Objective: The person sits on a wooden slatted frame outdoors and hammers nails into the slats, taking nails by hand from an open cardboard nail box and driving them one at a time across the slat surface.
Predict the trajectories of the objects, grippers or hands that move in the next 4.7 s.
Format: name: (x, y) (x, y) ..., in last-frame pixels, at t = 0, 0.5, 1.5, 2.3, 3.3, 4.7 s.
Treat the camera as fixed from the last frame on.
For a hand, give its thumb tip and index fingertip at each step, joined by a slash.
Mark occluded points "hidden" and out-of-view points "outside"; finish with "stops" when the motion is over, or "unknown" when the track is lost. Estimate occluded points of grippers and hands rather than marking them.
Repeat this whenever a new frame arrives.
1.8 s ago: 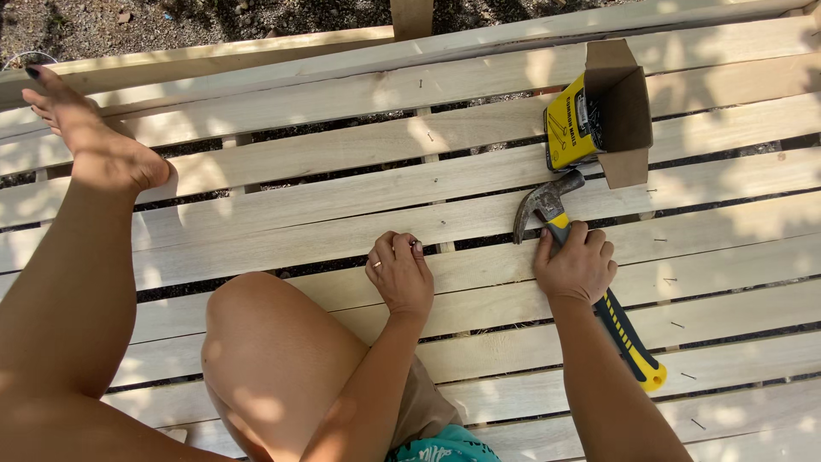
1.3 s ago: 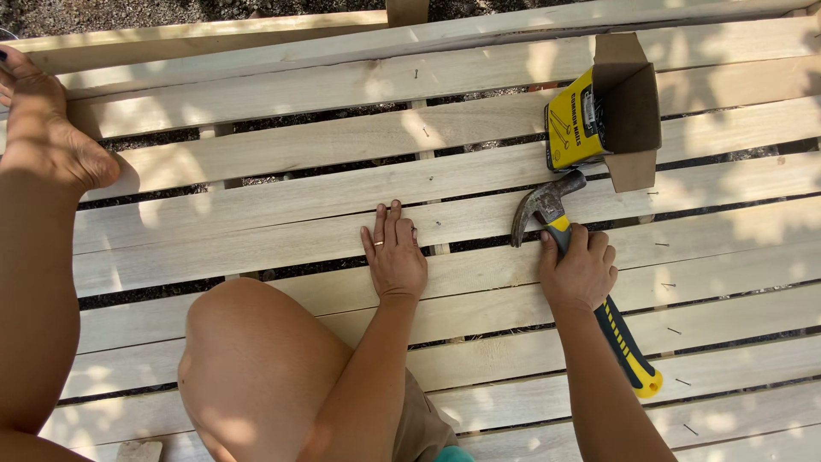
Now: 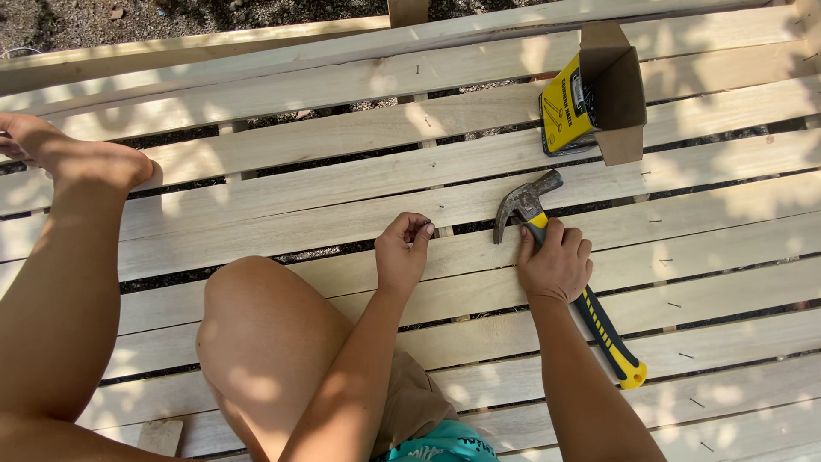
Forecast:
claw hammer with yellow and black handle: (577, 285) (577, 286) (578, 286) (581, 281) (517, 340) (549, 313)
small metal nail: (430, 227) (446, 254) (446, 253) (450, 254) hidden hidden
left hand: (431, 226)/(427, 225) (446, 256)/(442, 253) (447, 255)/(444, 254) (457, 254)/(456, 254) (444, 235)/(435, 203) (434, 227)/(412, 192)
right hand: (525, 230)/(551, 225) (523, 233)/(550, 228) (525, 231)/(552, 228) (533, 224)/(563, 214) (515, 282)/(508, 292) (536, 249)/(549, 252)

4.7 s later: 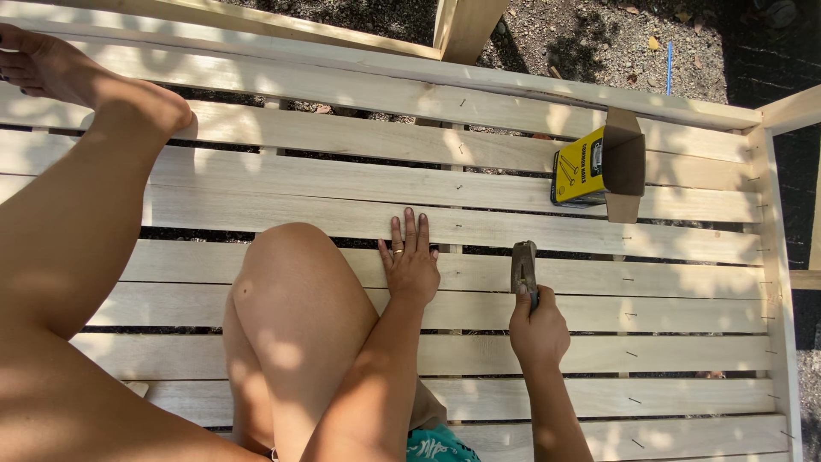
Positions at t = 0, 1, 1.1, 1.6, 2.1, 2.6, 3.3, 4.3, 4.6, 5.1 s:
claw hammer with yellow and black handle: (534, 346) (549, 395) stops
left hand: (435, 251)/(421, 215) (454, 271)/(479, 243) (465, 278)/(487, 252) (492, 207)/(508, 180) (459, 246)/(476, 212) (454, 237)/(463, 204) (443, 226)/(449, 191) (447, 217)/(452, 196) (441, 212)/(448, 187) (451, 222)/(467, 180)
right hand: (523, 291)/(531, 296) (513, 303)/(541, 299) (511, 309)/(539, 304) (495, 343)/(521, 339) (474, 353)/(500, 348) (465, 350)/(488, 347) (459, 343)/(482, 341) (459, 338)/(483, 334) (459, 332)/(483, 328) (467, 337)/(493, 333)

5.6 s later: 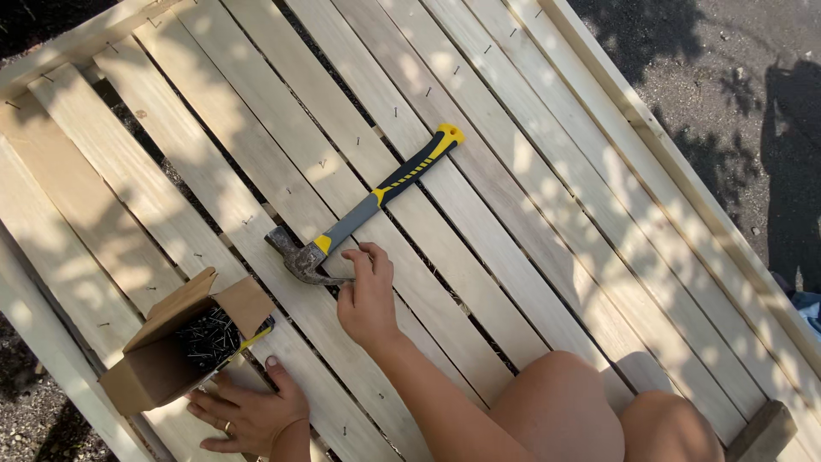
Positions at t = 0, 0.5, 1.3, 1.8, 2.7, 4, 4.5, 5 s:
claw hammer with yellow and black handle: (373, 200) (373, 200) (373, 185) (424, 197) (438, 200) (450, 206) (456, 196) (645, 191)
open yellow cardboard nail box: (192, 344) (199, 319) (275, 305) stops
left hand: (271, 358)/(214, 375) (287, 342)/(234, 360) (287, 358)/(226, 356) (291, 363)/(230, 359) (288, 354)/(229, 352) (290, 362)/(226, 361) (283, 351)/(222, 352) (262, 334)/(207, 335)
right hand: (347, 285)/(346, 253) (226, 276)/(240, 246) (358, 206)/(348, 198) (375, 227)/(375, 204) (304, 309)/(304, 307) (398, 180)/(399, 182) (388, 191)/(395, 168) outside/(736, 89)

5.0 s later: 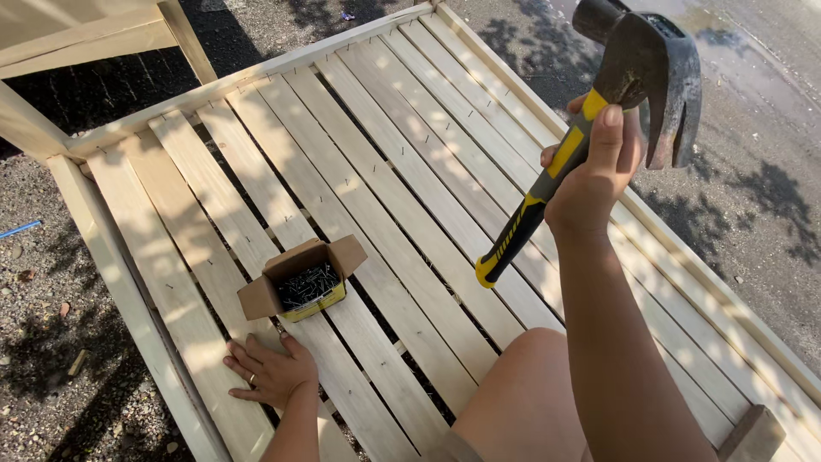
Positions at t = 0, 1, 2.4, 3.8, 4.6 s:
claw hammer with yellow and black handle: (554, 173) (427, 378) (416, 406) stops
small metal nail: hidden hidden (427, 307) (441, 315) (439, 322)
left hand: (283, 330)/(238, 329) (427, 300)/(436, 306) (415, 304)/(408, 283) (432, 313)/(429, 305) (429, 320)/(428, 304)
right hand: (622, 107)/(587, 107) (425, 313)/(422, 318) (445, 356)/(446, 366) stops

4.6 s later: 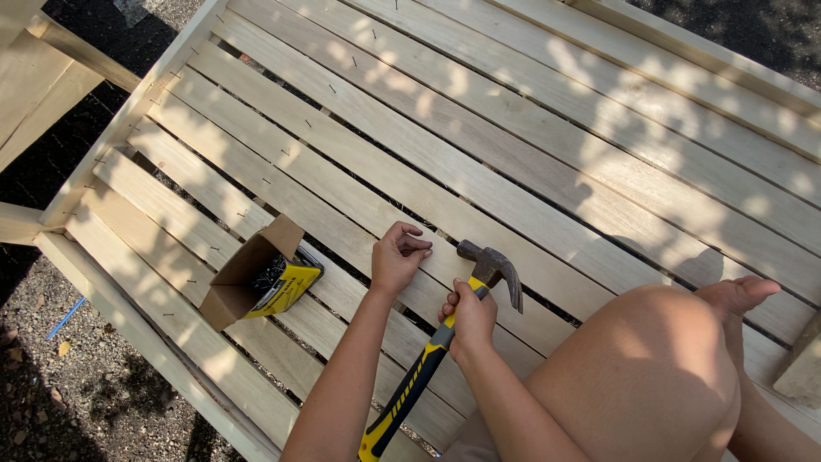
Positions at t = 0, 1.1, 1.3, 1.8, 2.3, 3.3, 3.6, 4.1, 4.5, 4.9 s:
claw hammer with yellow and black handle: (443, 336) (440, 343) (443, 342) (457, 341) (458, 342) (455, 347) (455, 342) (457, 333) (446, 337) (442, 333)
left hand: (430, 248)/(423, 232) (433, 252)/(414, 197) (433, 251)/(414, 197) (396, 214)/(379, 183) (424, 210)/(404, 180) (444, 260)/(438, 259) (444, 261)/(438, 259) (423, 227)/(412, 192) (429, 223)/(409, 192) (422, 220)/(409, 192)
right hand: (456, 279)/(460, 287) (441, 274)/(431, 281) (444, 270)/(434, 281) (487, 273)/(468, 282) (476, 284)/(462, 291) (481, 286)/(462, 299) (474, 277)/(458, 288) (474, 266)/(460, 279) (453, 275)/(447, 289) (454, 267)/(445, 282)

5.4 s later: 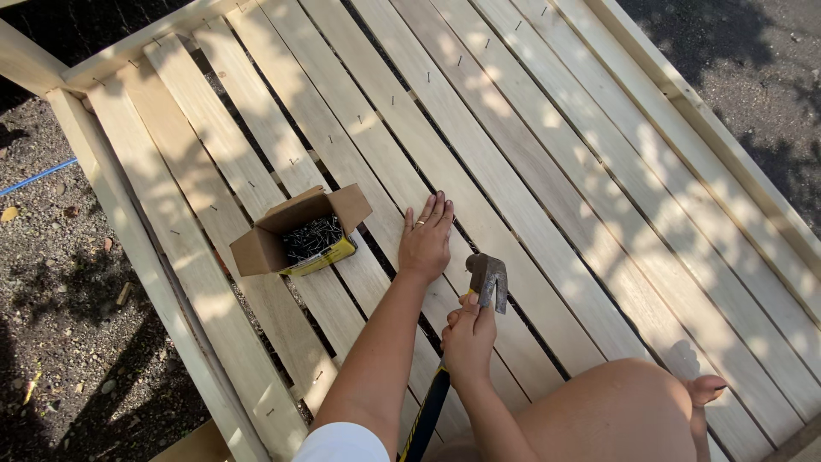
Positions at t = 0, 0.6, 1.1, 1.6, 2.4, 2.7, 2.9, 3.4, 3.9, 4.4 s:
claw hammer with yellow and black handle: (450, 359) (457, 346) (460, 342) (471, 343) (483, 350) (487, 353) (483, 352) (472, 356) stops
open yellow cardboard nail box: (304, 235) (312, 222) (375, 190) (372, 185) (382, 199) stops
small metal nail: hidden hidden hidden hidden hidden (459, 227) (476, 228) (474, 232) (473, 249) hidden
left hand: (447, 226)/(450, 199) (335, 239)/(335, 237) (382, 182)/(376, 184) (377, 176)/(377, 175) (405, 192)/(398, 195) (457, 227)/(450, 230) (475, 227)/(470, 226) (474, 233)/(470, 230) (467, 244)/(471, 248) (473, 246)/(478, 247)
right hand: (477, 291)/(460, 304) (472, 289)/(476, 295) (471, 293)/(477, 293) (484, 295)/(491, 295) (503, 301)/(511, 301) (517, 308)/(523, 310) (513, 306)/(516, 313) (503, 312)/(505, 318) stops

